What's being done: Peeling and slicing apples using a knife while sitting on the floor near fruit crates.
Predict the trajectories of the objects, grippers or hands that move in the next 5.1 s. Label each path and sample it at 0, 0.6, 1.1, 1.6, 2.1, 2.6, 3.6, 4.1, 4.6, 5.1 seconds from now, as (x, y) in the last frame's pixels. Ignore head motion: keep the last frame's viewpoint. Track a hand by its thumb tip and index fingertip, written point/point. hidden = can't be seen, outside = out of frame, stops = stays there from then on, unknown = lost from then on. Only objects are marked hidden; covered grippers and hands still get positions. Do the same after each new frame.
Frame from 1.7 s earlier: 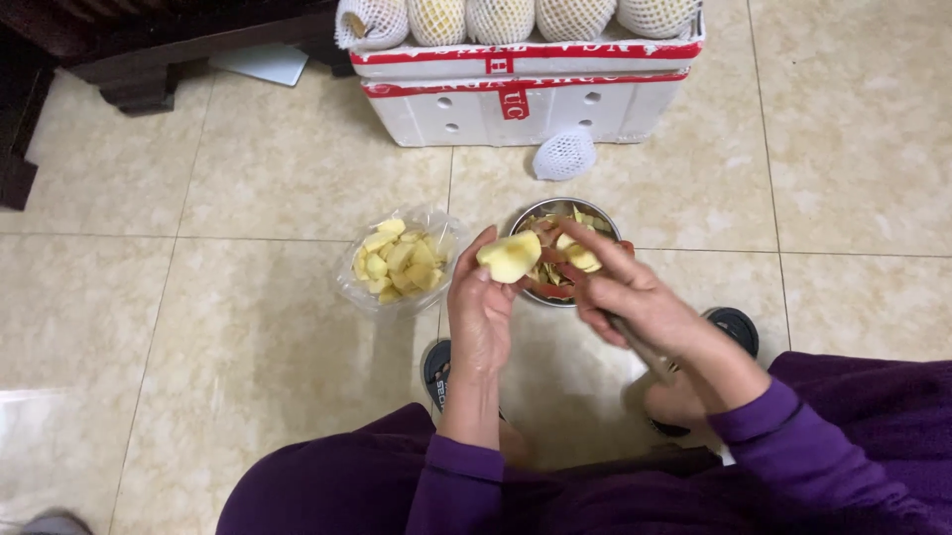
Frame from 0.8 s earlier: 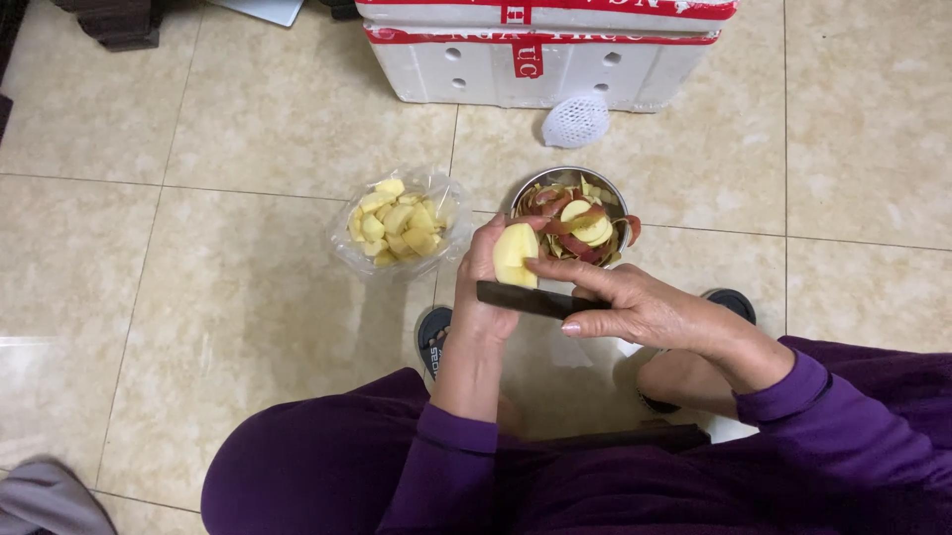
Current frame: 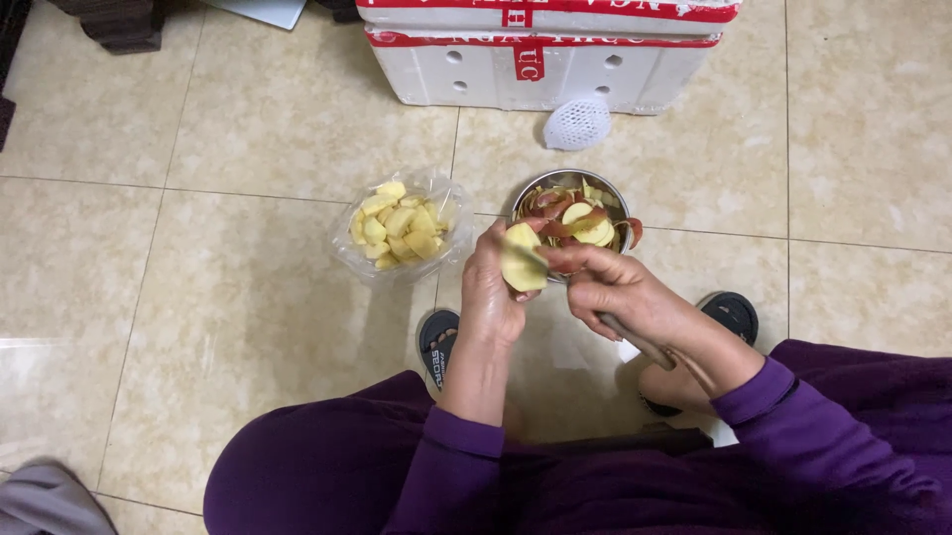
knife with wooden handle: (589, 303) (612, 280) (568, 279) (565, 280) (582, 279) (588, 265) (606, 275) (611, 284) stops
large peeled apple piece: (522, 257) (518, 242) (535, 225) (534, 223) (532, 230) (409, 237) hidden hidden hidden hidden
left hand: (496, 221)/(533, 218) (483, 222)/(506, 207) (513, 233)/(508, 206) (525, 245)/(489, 211) (533, 247)/(484, 207) (404, 252)/(384, 250) (404, 221)/(389, 201) (393, 224)/(399, 204) (390, 244)/(395, 239) (429, 236)/(416, 222)
right hand: (572, 288)/(548, 249) (588, 229)/(597, 201) (548, 268)/(551, 210) (547, 267)/(546, 218) (565, 243)/(553, 220) (572, 229)/(580, 214) (584, 240)/(590, 236) (588, 251)/(594, 251) (577, 250)/(586, 247) (577, 250)/(585, 247)

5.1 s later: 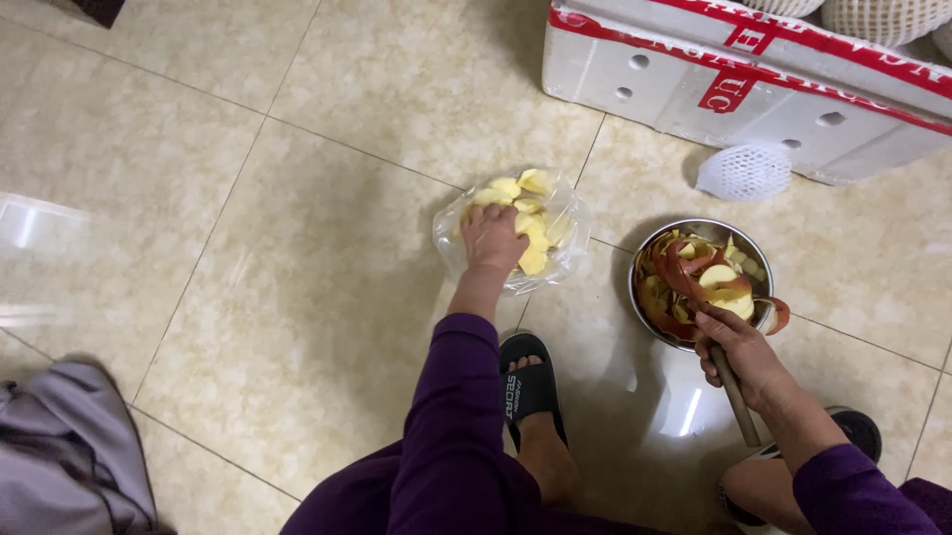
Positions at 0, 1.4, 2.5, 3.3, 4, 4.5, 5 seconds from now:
knife with wooden handle: (717, 354) (737, 343) (725, 403) (586, 308) (801, 296) (751, 214) (739, 282)
peeled apple wedge: hidden (561, 214) (702, 323) (545, 285) hidden hidden hidden
white foam fruit net: (744, 172) (744, 172) (744, 172) (744, 172) (744, 172) (745, 193) (736, 261)
left hand: (525, 235)/(514, 216) (538, 212)/(562, 206) (715, 343)/(696, 318) (540, 259)/(536, 262) (518, 253)/(518, 236) (415, 283)/(419, 275) (448, 268)/(437, 262)
right hand: (701, 311)/(701, 304) (754, 300)/(718, 328) (718, 370)/(738, 300) (571, 269)/(574, 250) (779, 306)/(804, 244) (755, 228)/(748, 168) (722, 295)/(740, 239)

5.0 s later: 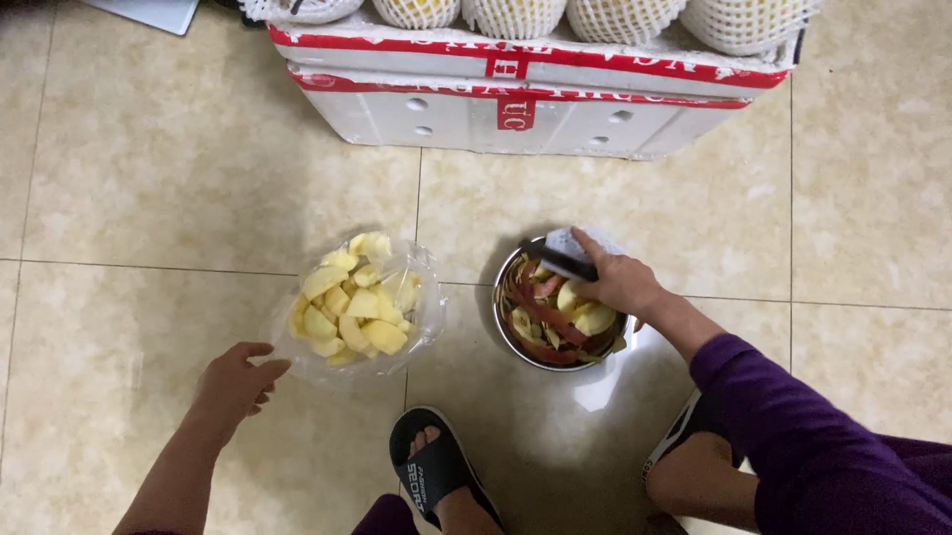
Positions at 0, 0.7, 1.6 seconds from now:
knife with wooden handle: (588, 272) (630, 230) (931, 132)
white foam fruit net: (580, 250) (604, 252) (604, 252)
left hand: (283, 364)/(273, 355) (305, 323)/(304, 318) (338, 333)/(337, 321)
right hand: (576, 291)/(577, 227) (632, 269)/(654, 197) (895, 257)/(950, 165)

